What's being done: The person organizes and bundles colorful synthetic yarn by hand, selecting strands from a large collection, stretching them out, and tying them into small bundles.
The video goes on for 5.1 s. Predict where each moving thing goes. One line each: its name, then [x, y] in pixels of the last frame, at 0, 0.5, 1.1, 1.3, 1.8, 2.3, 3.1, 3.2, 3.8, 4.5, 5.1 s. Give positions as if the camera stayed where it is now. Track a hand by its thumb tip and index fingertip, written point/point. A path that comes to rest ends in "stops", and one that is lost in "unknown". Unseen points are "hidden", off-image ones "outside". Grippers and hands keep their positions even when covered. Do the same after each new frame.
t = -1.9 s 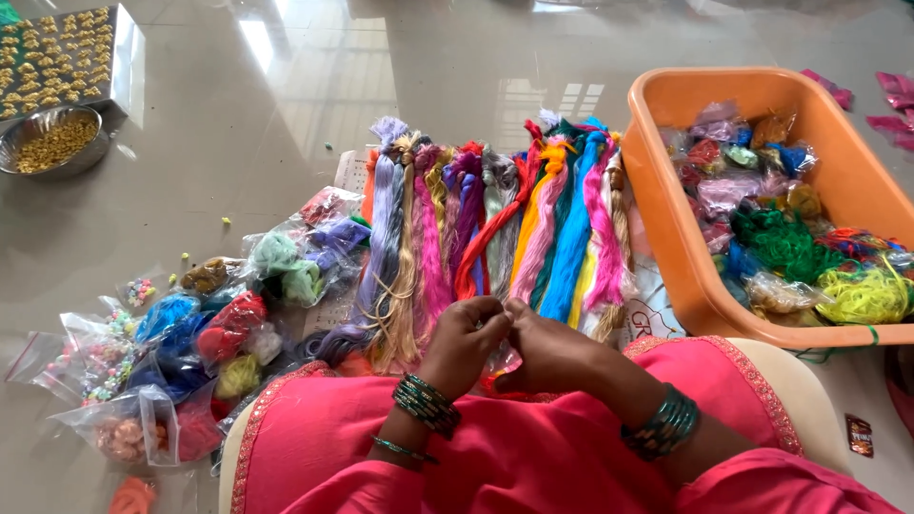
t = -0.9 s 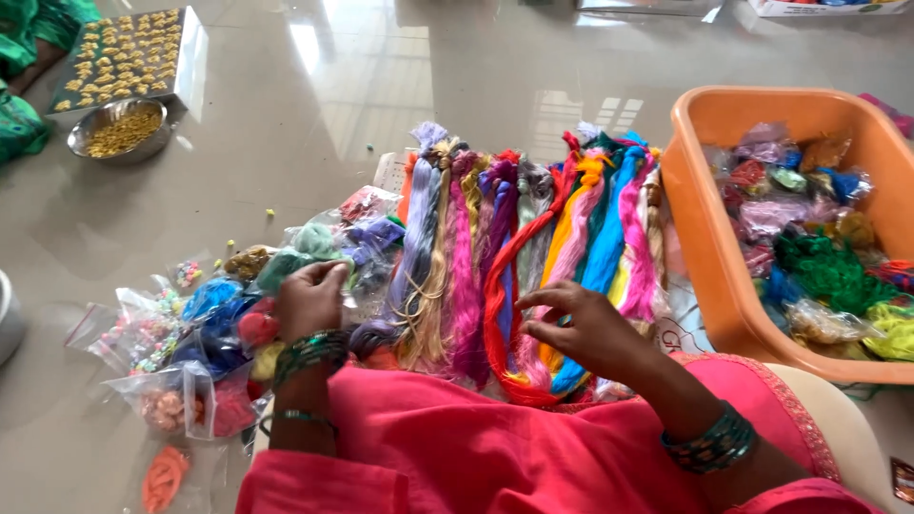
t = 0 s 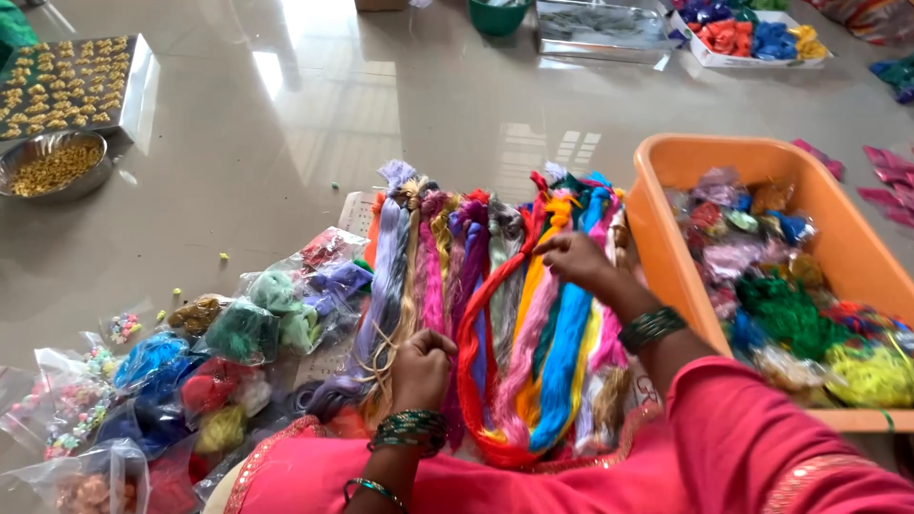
long red yarn skein: [468, 326] [471, 320] [488, 342] [482, 363] [462, 363] [458, 350] [477, 366] [473, 363] [439, 364] [442, 356] [434, 367]
left hand: [437, 357]/[453, 351] [448, 360]/[436, 360] [415, 305]/[430, 302] [424, 297]/[450, 311] [447, 305]/[446, 302] [411, 291]/[424, 286] [404, 310]/[405, 311] [407, 308]/[419, 313] [422, 301]/[440, 316] [388, 293]/[403, 289] [414, 287]/[429, 313]
right hand: [546, 259]/[534, 255] [519, 249]/[517, 253] [513, 234]/[515, 226] [483, 273]/[480, 265] [480, 315]/[471, 294] [446, 348]/[436, 326] [485, 308]/[483, 256] [486, 307]/[482, 256] [463, 343]/[432, 290] [475, 341]/[454, 299] [458, 355]/[431, 315]

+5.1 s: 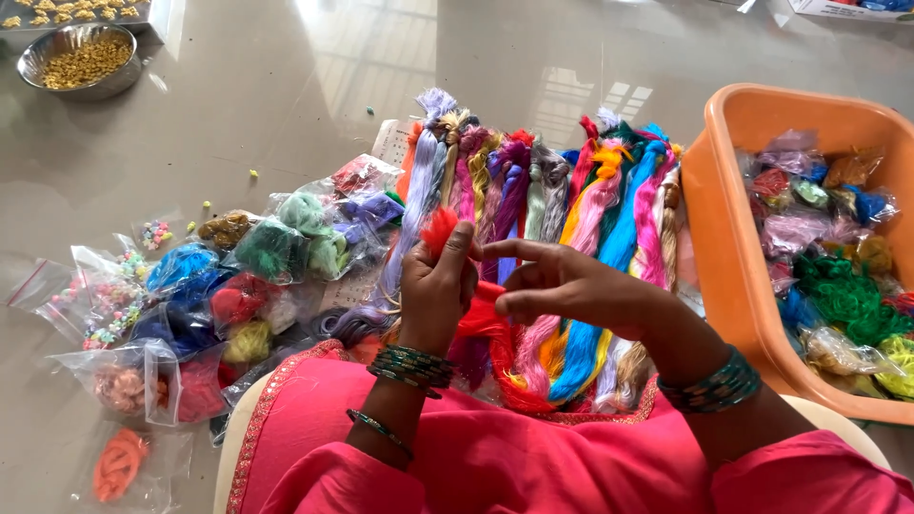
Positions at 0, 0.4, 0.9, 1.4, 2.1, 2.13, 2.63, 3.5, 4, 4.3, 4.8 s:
long red yarn skein: [483, 311] [487, 313] [490, 301] [510, 302] [506, 324] [504, 324] [507, 304] [520, 328] [553, 269] [708, 234] [763, 472]
left hand: [462, 227]/[474, 256] [441, 219]/[456, 255] [469, 253]/[472, 233] [509, 262]/[532, 285] [519, 287]/[529, 306] [519, 287]/[528, 307] [528, 294]/[543, 293] [550, 303]/[531, 221] [484, 269]/[497, 254] [466, 290]/[481, 282] [454, 393]/[450, 302]
right hand: [503, 303]/[476, 259] [523, 288]/[510, 280] [549, 223]/[538, 213] [571, 219]/[567, 218] [515, 257]/[491, 271] [516, 260]/[494, 276] [577, 243]/[550, 246] [557, 284]/[533, 292] [867, 208]/[812, 198] unknown

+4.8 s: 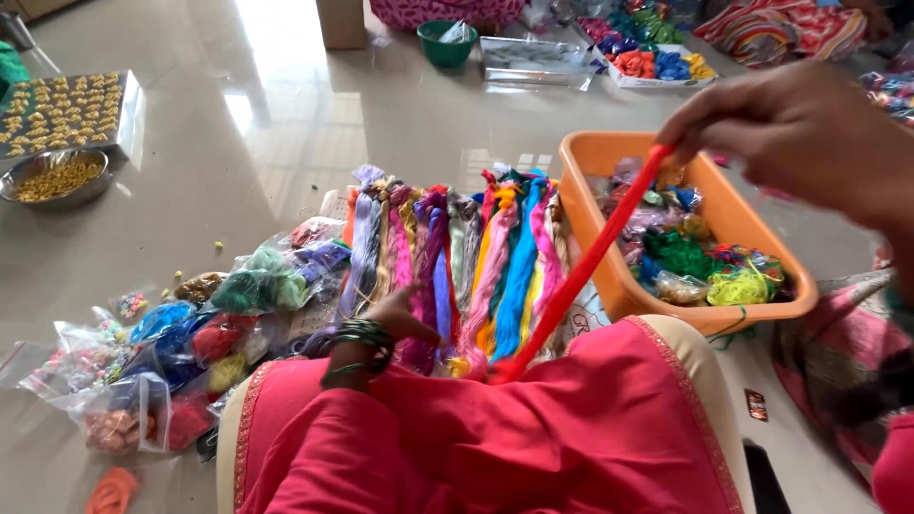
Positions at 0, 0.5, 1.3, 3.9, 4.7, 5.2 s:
long red yarn skein: [586, 268] [530, 226] [661, 267] [670, 370] [597, 347] [603, 324]
left hand: [435, 341]/[426, 284] [522, 222]/[527, 192] [497, 347]/[483, 298] [525, 353]/[522, 370] [516, 345]/[517, 362] [512, 340]/[515, 355]
right hand: [703, 136]/[667, 137] [598, 174]/[571, 188] [861, 113]/[813, 115] [892, 420]/[866, 413] [641, 389]/[624, 324] [647, 319]/[626, 309]

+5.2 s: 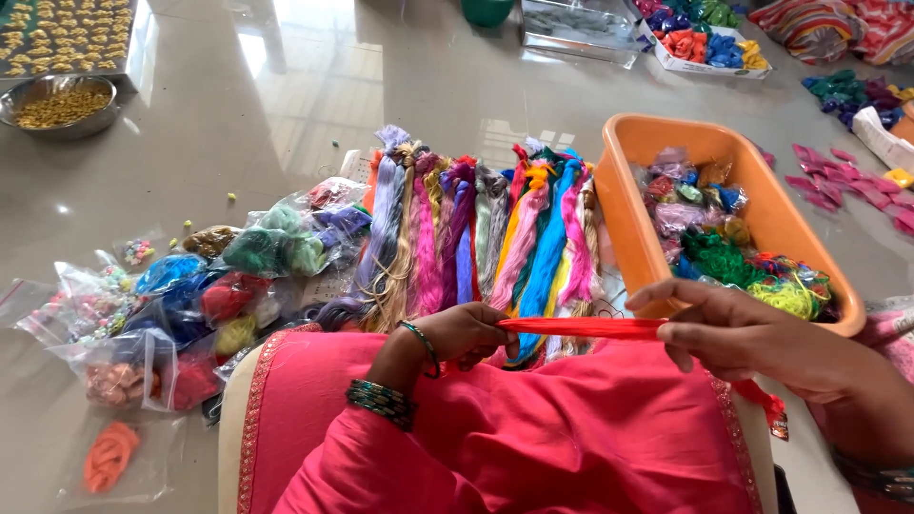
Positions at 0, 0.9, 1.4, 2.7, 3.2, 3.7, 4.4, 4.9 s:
long red yarn skein: [614, 328] [570, 315] [603, 309] [506, 353] [576, 284] [465, 211] [436, 240] [432, 255]
left hand: [511, 336]/[513, 352] [604, 334]/[572, 235] [548, 346]/[552, 360] [456, 256]/[473, 265] [532, 291]/[554, 320] [463, 237]/[491, 257] [461, 234]/[477, 246] [456, 255]/[468, 261]
right hand: [666, 329]/[642, 315] [585, 304]/[562, 307] [636, 296]/[618, 296] [551, 422]/[530, 380] [622, 267]/[602, 237] [480, 188]/[462, 167] [486, 243]/[484, 236] [486, 250]/[492, 243]

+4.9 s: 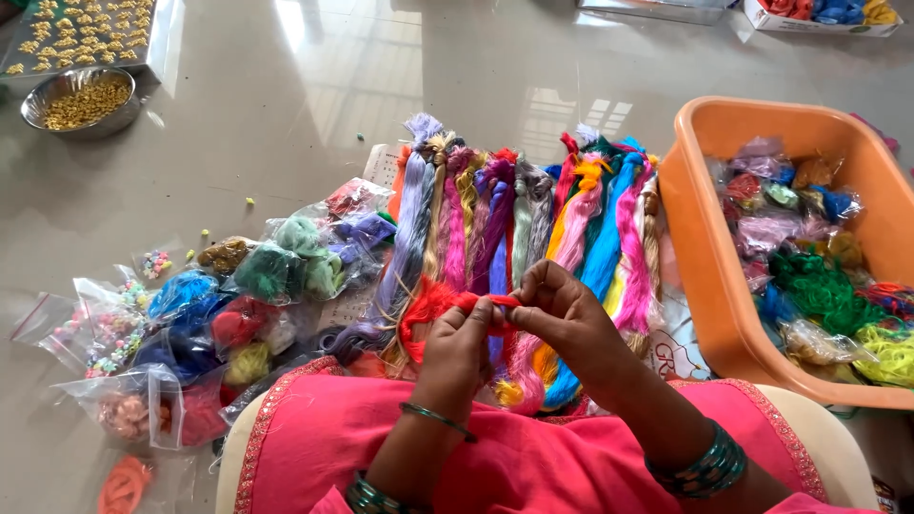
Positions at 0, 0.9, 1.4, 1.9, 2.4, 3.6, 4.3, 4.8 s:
left hand: [481, 300]/[496, 309] [477, 308]/[466, 314] [482, 314]/[480, 331] [483, 328]/[479, 348] [487, 367]/[492, 384] [472, 315]/[483, 335] [483, 320]/[492, 336] [471, 302]/[475, 322]
right hand: [516, 309]/[525, 298] [504, 324]/[495, 304] [491, 319]/[494, 313] [484, 325]/[481, 311] [482, 364]/[465, 350] [494, 321]/[501, 314] [501, 314]/[506, 300] [492, 320]/[495, 286]

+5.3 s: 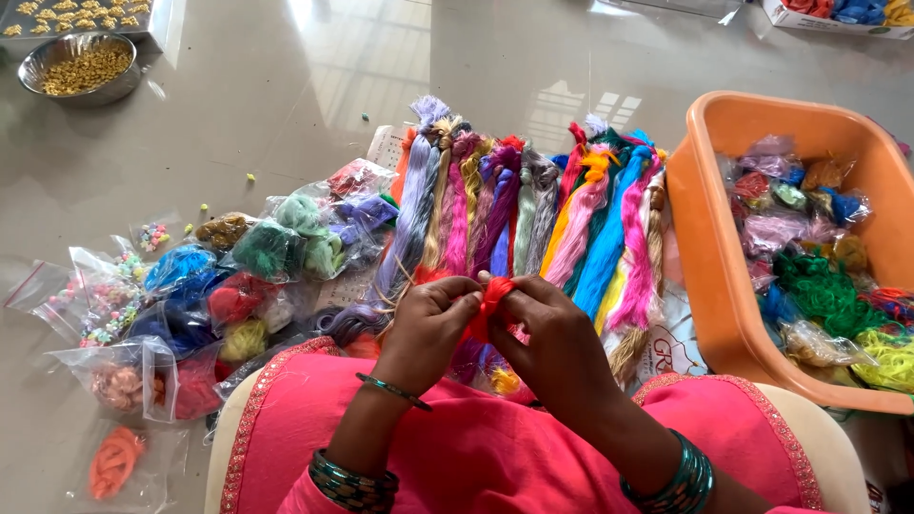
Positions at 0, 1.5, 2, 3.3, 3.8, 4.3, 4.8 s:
long red yarn skein: [486, 297] [567, 313] [538, 324] [556, 287] [571, 281] [576, 273] [610, 252]
left hand: [476, 293]/[490, 294] [505, 327]/[518, 327] [512, 309]/[523, 314] [421, 264]/[425, 266] [418, 262]/[432, 257] [426, 277]/[433, 278] [431, 290]/[442, 315]
right hand: [483, 325]/[487, 293] [584, 246]/[571, 248] [544, 261]/[520, 265] [591, 310]/[592, 318] [628, 288]/[627, 288] [690, 261]/[679, 252] [754, 207]/[757, 198]

